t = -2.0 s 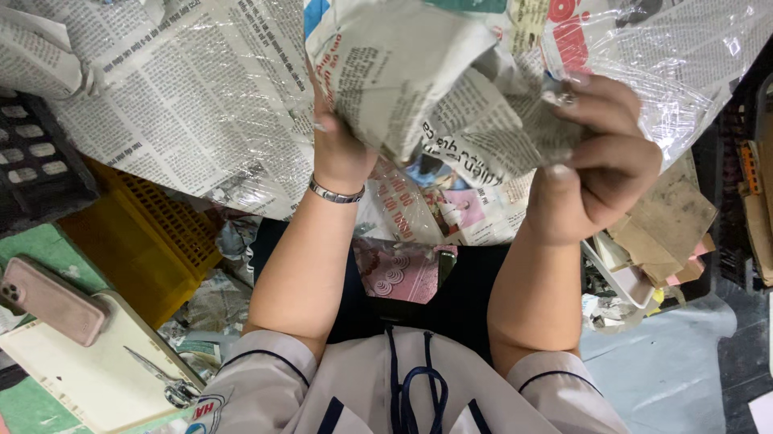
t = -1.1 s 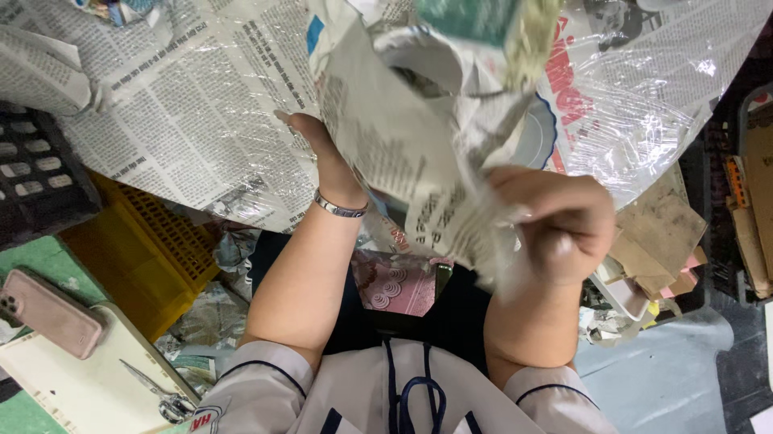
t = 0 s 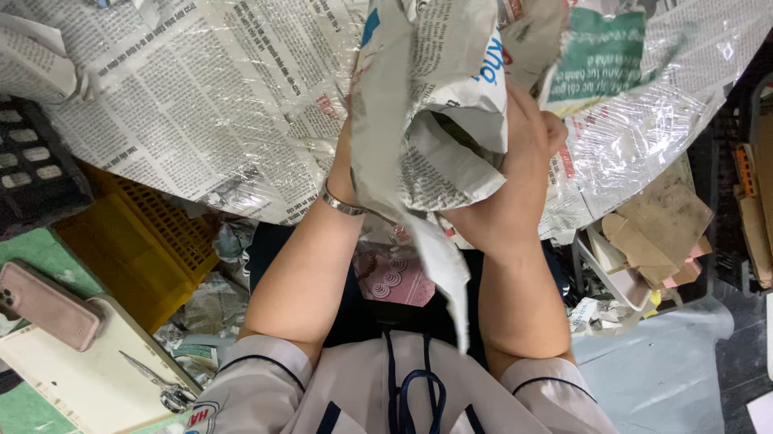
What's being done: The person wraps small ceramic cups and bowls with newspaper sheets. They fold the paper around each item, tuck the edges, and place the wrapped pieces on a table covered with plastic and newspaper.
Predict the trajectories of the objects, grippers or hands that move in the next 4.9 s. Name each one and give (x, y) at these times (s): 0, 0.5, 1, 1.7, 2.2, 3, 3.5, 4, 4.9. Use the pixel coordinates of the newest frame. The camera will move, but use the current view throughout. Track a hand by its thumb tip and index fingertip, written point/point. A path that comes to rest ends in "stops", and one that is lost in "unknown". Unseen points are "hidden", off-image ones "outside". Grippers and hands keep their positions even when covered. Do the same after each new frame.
large newspaper wrapping with colourful print: (447, 108) (435, 104) (394, 172) (426, 138) (463, 130) (469, 105) (368, 60) (306, 101) (321, 102)
clear drinking glass: hidden hidden hidden hidden hidden (473, 159) (573, 88) (632, 41) hidden
left hand: (403, 114)/(382, 59) (376, 110)/(360, 47) (305, 95)/(332, 31) (287, 102)/(351, 32) (412, 216)/(420, 57) (417, 147)/(413, 112) (331, 109)/(334, 97) (339, 106)/(350, 98) (322, 86)/(340, 66)
right hand: (414, 159)/(476, 88) (397, 185)/(464, 160) (446, 192)/(457, 165) (428, 168)/(454, 122) (444, 145)/(476, 106) (440, 162)/(509, 103) (499, 128)/(631, 72) (585, 66)/(699, 26) outside

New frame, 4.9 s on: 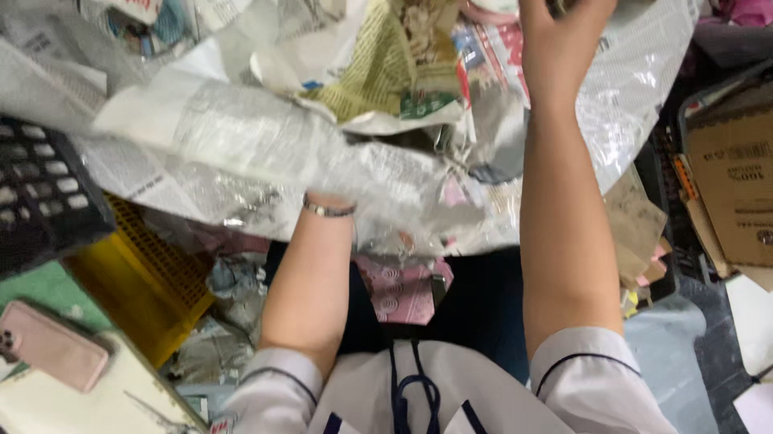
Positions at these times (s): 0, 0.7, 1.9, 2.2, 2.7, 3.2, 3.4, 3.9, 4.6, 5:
large newspaper wrapping with colourful print: (326, 127) (500, 297) (508, 327) (510, 321) (498, 276) (458, 312) (462, 309) (463, 320) (468, 313) (458, 324)
left hand: (329, 110)/(341, 97) (453, 324)/(467, 253) (430, 331)/(438, 297) (456, 374)/(425, 325) (470, 331)/(444, 283) (443, 283)/(445, 265) (403, 275)/(410, 262) (431, 356)/(429, 386) (452, 354)/(475, 320) (461, 358)/(479, 329)
right hand: outside (539, 292)/(545, 273) (578, 354)/(638, 326) (550, 311)/(544, 302) (525, 278)/(521, 264) (507, 297)/(511, 284) (517, 294)/(518, 284) (542, 277)/(528, 267) (618, 349)/(622, 329) (495, 319)/(513, 301)

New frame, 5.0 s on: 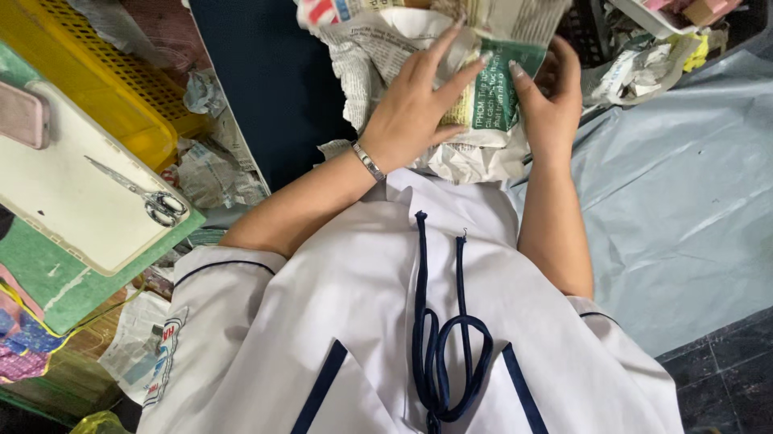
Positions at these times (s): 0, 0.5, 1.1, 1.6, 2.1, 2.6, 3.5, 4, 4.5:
large newspaper wrapping with colourful print: (459, 78) (476, 84) (479, 74) (472, 102) (462, 100) (464, 95) (439, 128) (439, 128) (451, 114)
left hand: (464, 129)/(483, 59) (458, 142)/(458, 93) (403, 82)/(413, 74) (375, 143)/(376, 138) (349, 132)/(386, 115) (375, 102)/(409, 96) (359, 164)/(377, 120) (357, 160)/(384, 128) (355, 118)/(371, 108)
right hand: (515, 68)/(544, 36) (551, 84)/(558, 68) (551, 76)/(551, 59) (553, 86)/(559, 68) (566, 97)/(582, 85) (551, 92)/(535, 77) (563, 163)/(514, 162) (536, 86)/(488, 76) (533, 218)/(518, 157)

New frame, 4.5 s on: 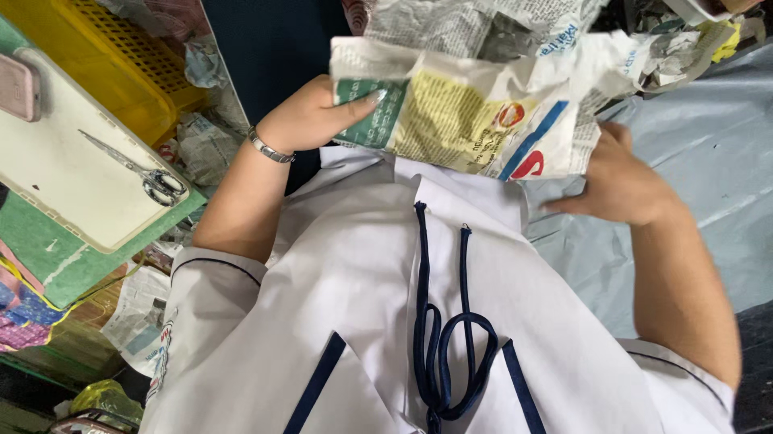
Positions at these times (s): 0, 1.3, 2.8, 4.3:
large newspaper wrapping with colourful print: (471, 102) (479, 64) (480, 55) (506, 105)
left hand: (372, 106)/(388, 96) (388, 64)/(369, 5) (487, 74)/outside (430, 158)/(392, 59)
right hand: (553, 213)/(539, 149) (562, 84)/(569, 67) (509, 40)/outside (531, 159)/(528, 152)

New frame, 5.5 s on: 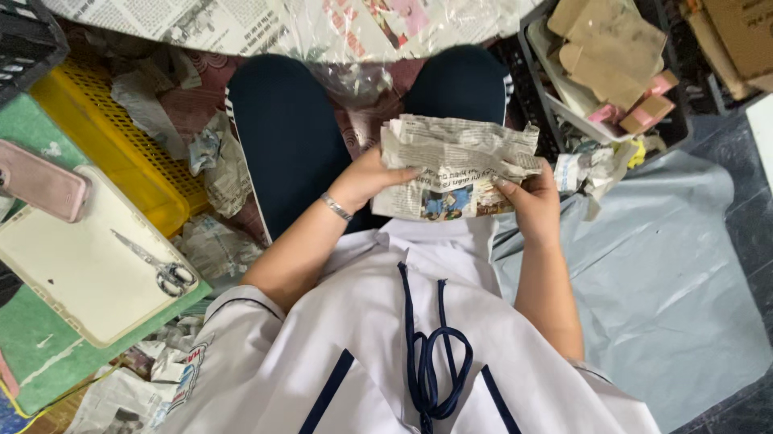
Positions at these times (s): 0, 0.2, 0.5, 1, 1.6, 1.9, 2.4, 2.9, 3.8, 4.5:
large newspaper wrapping with colourful print: (457, 166) (433, 94) outside outside outside outside outside outside outside hidden
left hand: (416, 169)/(418, 145) (380, 100)/(374, 70) outside outside outside outside outside outside outside outside
right hand: (499, 182)/(512, 159) (515, 122)/(533, 75) outside outside outside outside outside outside outside outside

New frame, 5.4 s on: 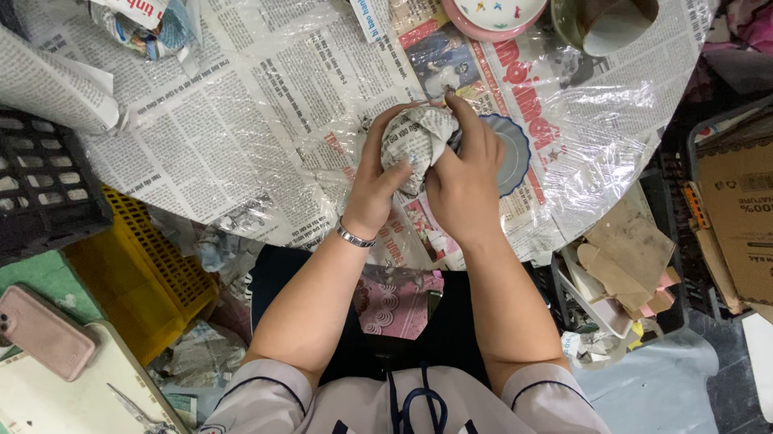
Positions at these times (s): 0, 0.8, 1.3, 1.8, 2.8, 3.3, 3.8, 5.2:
small round newspaper-wrapped cup: (417, 142) (408, 132) (396, 130) (418, 143) (410, 142) (418, 148) (417, 134) (407, 122)
left hand: (409, 163)/(404, 110) (363, 140)/(383, 101) (356, 140)/(362, 91) (416, 168)/(404, 111) (391, 156)/(382, 104) (345, 131)/(404, 108) (378, 140)/(367, 86) (408, 146)/(355, 96)
right hand: (434, 164)/(426, 125) (409, 190)/(444, 157) (432, 159)/(455, 138) (426, 157)/(425, 127) (446, 158)/(465, 138) (455, 172)/(452, 163) (479, 154)/(484, 127) (427, 154)/(435, 135)

